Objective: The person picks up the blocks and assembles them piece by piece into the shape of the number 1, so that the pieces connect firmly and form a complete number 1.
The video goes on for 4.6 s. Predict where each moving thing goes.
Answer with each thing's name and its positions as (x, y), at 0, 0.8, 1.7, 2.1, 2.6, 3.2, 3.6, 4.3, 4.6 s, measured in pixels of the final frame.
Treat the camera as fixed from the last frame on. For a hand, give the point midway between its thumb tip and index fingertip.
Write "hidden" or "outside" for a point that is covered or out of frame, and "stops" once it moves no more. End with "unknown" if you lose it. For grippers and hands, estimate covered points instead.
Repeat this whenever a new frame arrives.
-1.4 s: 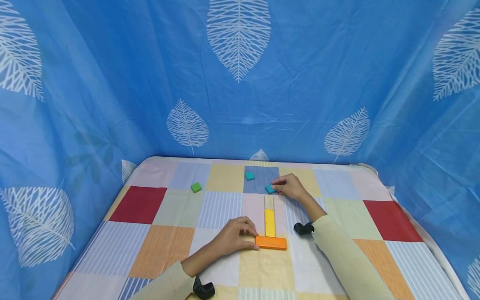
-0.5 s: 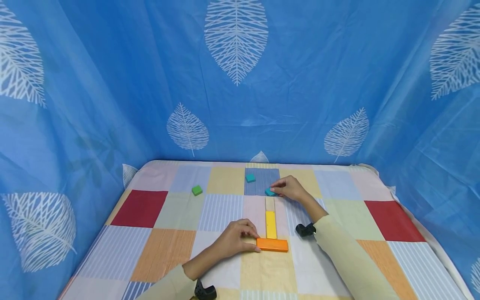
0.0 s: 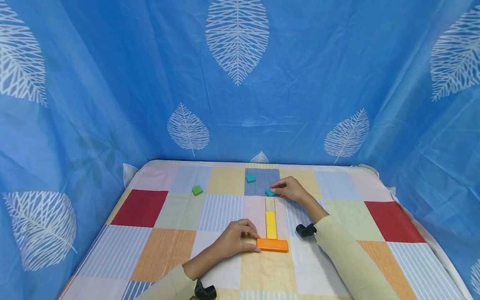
left hand: (262, 247) (263, 246) (263, 246) (259, 233) (244, 201) (243, 181) (247, 176) (250, 180) (251, 180)

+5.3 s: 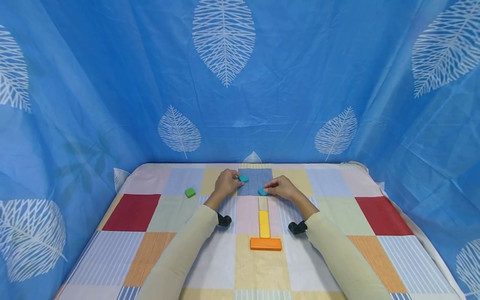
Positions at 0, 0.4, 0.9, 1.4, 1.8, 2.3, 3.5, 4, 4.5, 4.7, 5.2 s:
teal square block: (244, 178) (243, 179) (244, 181) (248, 184) (251, 189) (253, 191) (254, 193) stops
left hand: (243, 181) (243, 181) (244, 183) (248, 186) (251, 191) stops

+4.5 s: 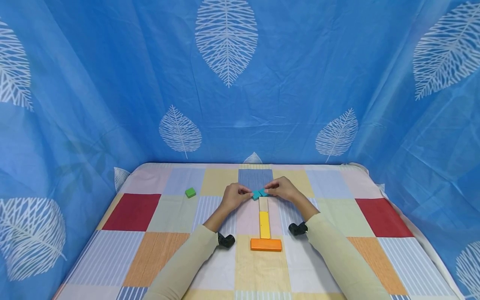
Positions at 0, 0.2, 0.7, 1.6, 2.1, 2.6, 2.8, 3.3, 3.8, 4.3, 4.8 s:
left hand: (253, 194) (254, 194) (254, 193) (254, 194) (254, 192) (249, 188) (247, 186) (238, 186) (231, 186) (222, 185) (214, 184)

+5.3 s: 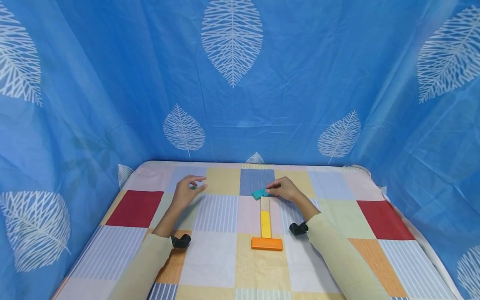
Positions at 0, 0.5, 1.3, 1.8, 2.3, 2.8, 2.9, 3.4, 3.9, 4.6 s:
green square block: (193, 188) (193, 188) (193, 190) (193, 190) (194, 190) (200, 187) (202, 186) (215, 183) (230, 188) (244, 196)
left hand: (206, 182) (199, 184) (194, 191) (192, 193) (194, 192) (200, 189) (202, 189) (216, 186) (229, 190) (245, 198)

